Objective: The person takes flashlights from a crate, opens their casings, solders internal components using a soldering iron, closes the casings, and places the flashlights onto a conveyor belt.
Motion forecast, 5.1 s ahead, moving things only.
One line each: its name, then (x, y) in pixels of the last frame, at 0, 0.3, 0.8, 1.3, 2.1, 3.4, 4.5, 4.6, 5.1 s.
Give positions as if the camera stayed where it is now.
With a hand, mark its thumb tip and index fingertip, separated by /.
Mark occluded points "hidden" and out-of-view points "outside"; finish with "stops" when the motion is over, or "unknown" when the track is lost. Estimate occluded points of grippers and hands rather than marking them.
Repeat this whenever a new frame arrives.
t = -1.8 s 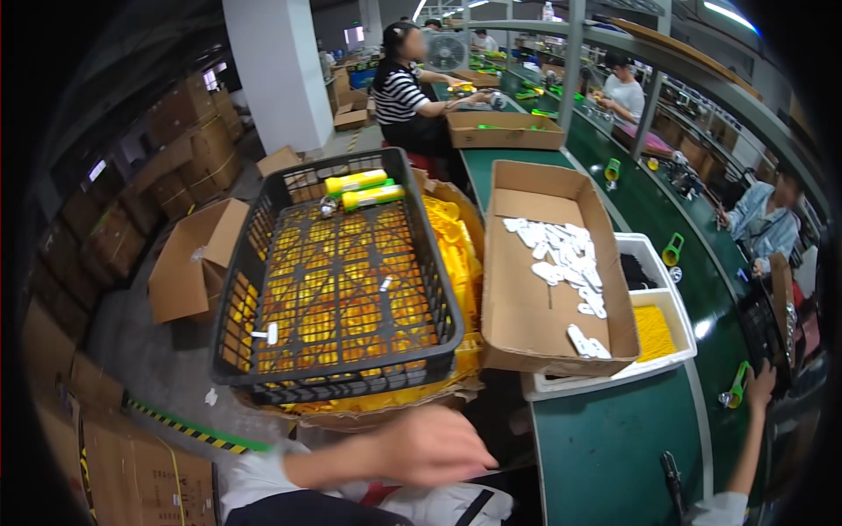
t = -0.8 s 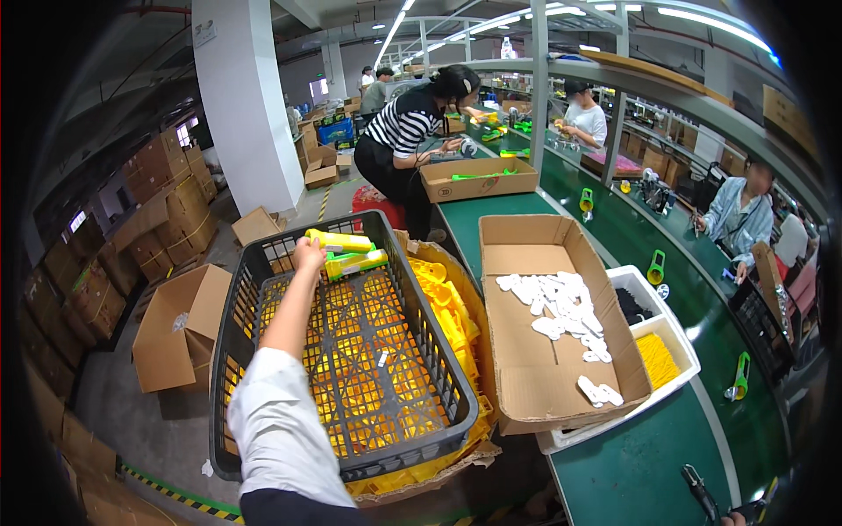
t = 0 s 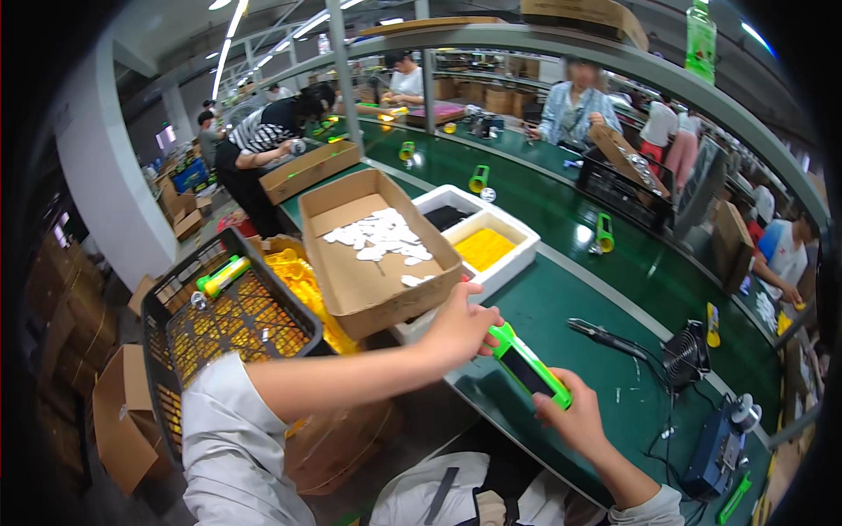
green and yellow flashlight: (529, 367) (556, 393) (544, 411) (542, 413) (536, 406) (564, 432) (578, 407) (580, 406) (574, 412)
left hand: (497, 304)/(492, 306) (510, 351)/(542, 359) (508, 389)/(538, 376) (519, 392)/(548, 383) (520, 381)/(554, 377) (564, 434)/(562, 435) (536, 401)/(535, 396) (538, 399)/(537, 387) (520, 440)/(529, 416)
right hand: (535, 402)/(545, 375) (590, 408)/(573, 405) (515, 385)/(530, 386) (520, 377)/(537, 386) (533, 383)/(530, 364) (582, 475)/(590, 451) (605, 441)/(619, 412) (597, 456)/(617, 420) (588, 468)/(606, 435)

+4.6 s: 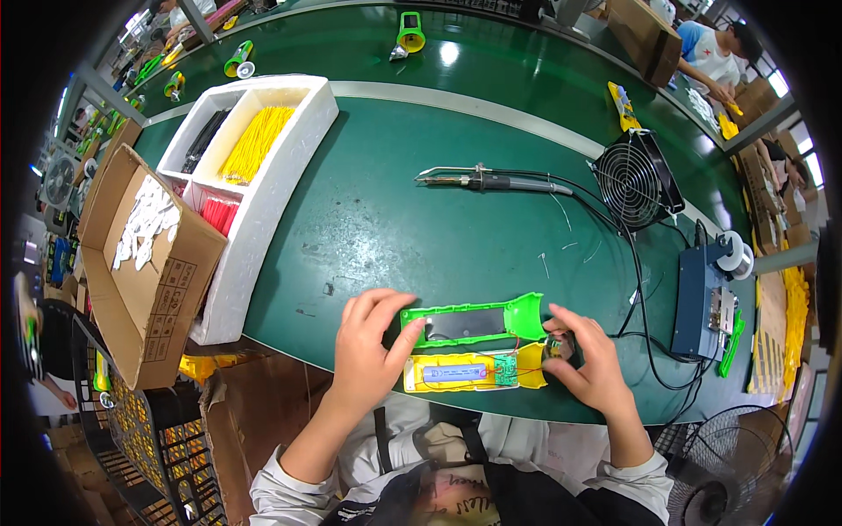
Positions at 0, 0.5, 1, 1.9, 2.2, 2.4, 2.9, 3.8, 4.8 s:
green and yellow flashlight: (474, 351) (471, 351) (449, 357) (449, 357) (449, 357) (449, 357) (432, 325) (423, 328) (421, 331)
soldering iron: (496, 183) (496, 183) (496, 183) (573, 205) (588, 225) (615, 240) (634, 243) (603, 318) (555, 363)
left hand: (418, 325)/(408, 307) (424, 384)/(417, 354) (410, 277)/(404, 251) (581, 228)/(580, 221) (446, 352)/(452, 335) (393, 382)/(397, 368) (401, 375)/(403, 363) (421, 373)/(420, 365) (425, 375)/(422, 364)
right hand: (543, 366)/(556, 309) (538, 380)/(545, 336) (561, 281)/(568, 267) (615, 203)/(572, 191) (649, 223)/(593, 210) (658, 235)/(618, 225) (643, 236)/(635, 230) (624, 318)/(630, 301) (556, 366)/(575, 350)

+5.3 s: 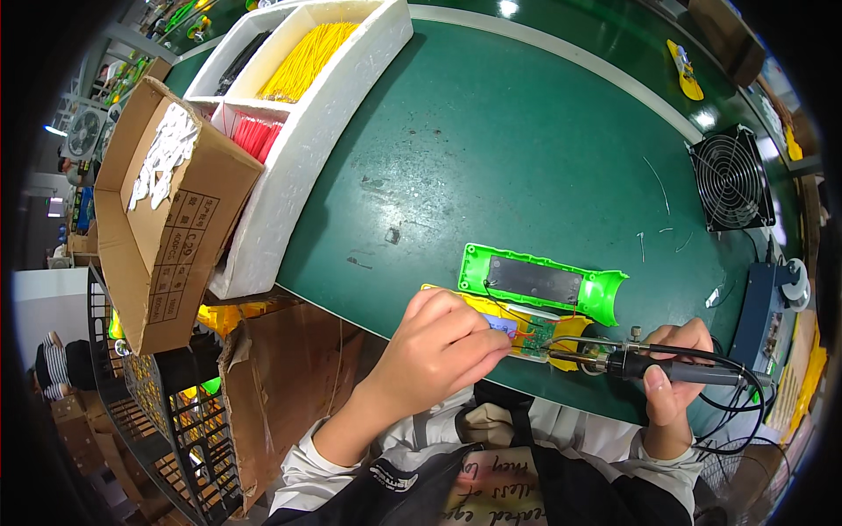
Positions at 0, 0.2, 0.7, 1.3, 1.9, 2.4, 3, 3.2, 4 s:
green and yellow flashlight: (527, 312) (528, 313) (531, 313) (542, 319) (533, 324) (524, 314) (534, 325) (533, 334) (534, 363)
soldering iron: (650, 368) (651, 368) (703, 344) (709, 267) (697, 249) (696, 243) (701, 243) (701, 241) hidden
right hand: (648, 368)/(665, 354) (648, 369)/(665, 354) (717, 345)/(718, 326) (728, 263)/(725, 263) (711, 244)/(704, 244) (709, 236)/(701, 236) stops

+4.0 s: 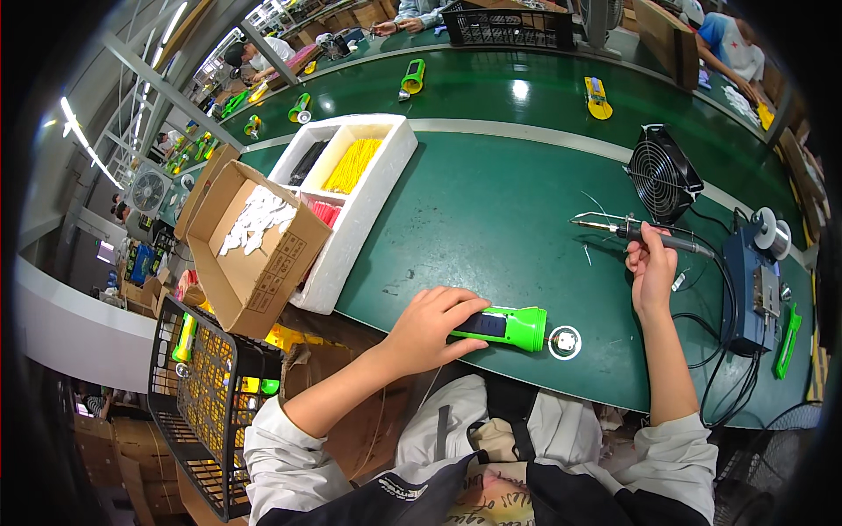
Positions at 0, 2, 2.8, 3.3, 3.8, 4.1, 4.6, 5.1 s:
green and yellow flashlight: (489, 325) (495, 322) (486, 325) (501, 319) (499, 324) (500, 335) (462, 80) (449, 73)
soldering iron: hidden hidden (648, 239) (651, 235) (652, 235) (655, 238) (663, 247) (655, 268)
left hand: (480, 342)/(486, 304) (480, 345)/(489, 307) (467, 348)/(469, 299) (472, 350)/(470, 307) (473, 363)/(471, 307) (467, 369)/(464, 307) (451, 93)/(423, 97) (452, 90)/(434, 92)

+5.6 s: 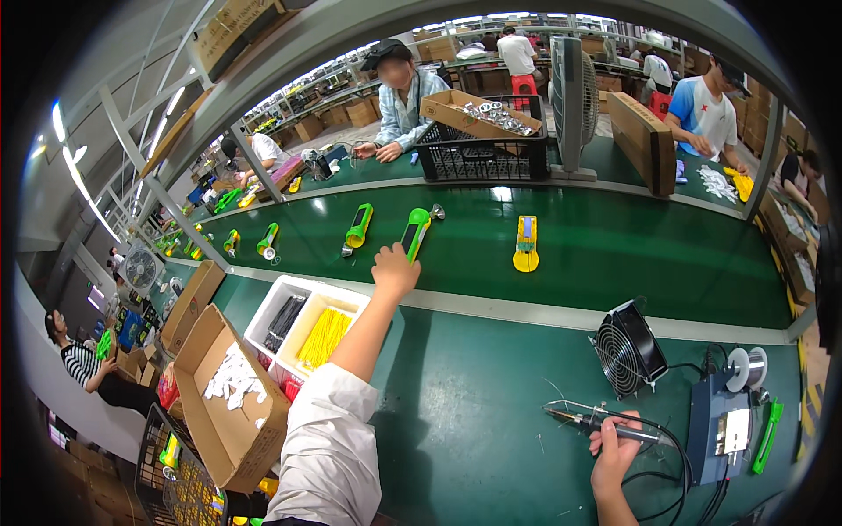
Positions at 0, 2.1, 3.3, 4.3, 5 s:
green and yellow flashlight: (414, 235) (370, 249) stops
green and yellow flashlight: (242, 512) (242, 512) (244, 498) (377, 485) (442, 474)
soldering iron: (605, 425) hidden hidden (621, 403) (623, 413)
left hand: (418, 265)/(397, 250) (189, 510)/(189, 506) (254, 479)/(227, 485) (408, 493)/(374, 447) (399, 488)/(401, 451)

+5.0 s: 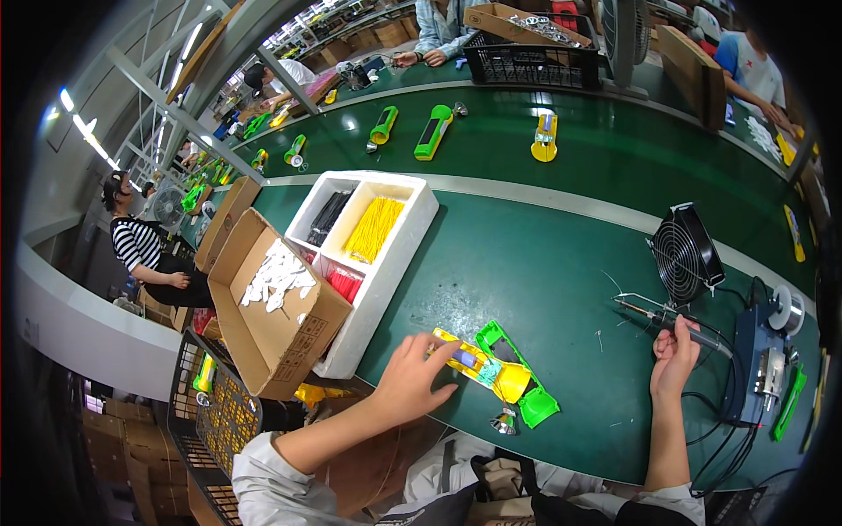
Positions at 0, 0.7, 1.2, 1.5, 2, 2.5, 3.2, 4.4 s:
green and yellow flashlight: (497, 370) (517, 385) (507, 400) (508, 400) (513, 400) (508, 392) stops
cardboard tray of white plastic parts: (274, 302) (274, 302) (274, 302) (274, 302) (274, 302) (274, 302) (270, 294) (275, 234)
left hand: (450, 386)/(455, 344) (480, 395)/(489, 373) (479, 427)/(481, 400) (487, 417)/(487, 391) (495, 412)/(503, 397) (310, 289)/(311, 283) (309, 363)/(294, 349) (240, 293)/(239, 291)

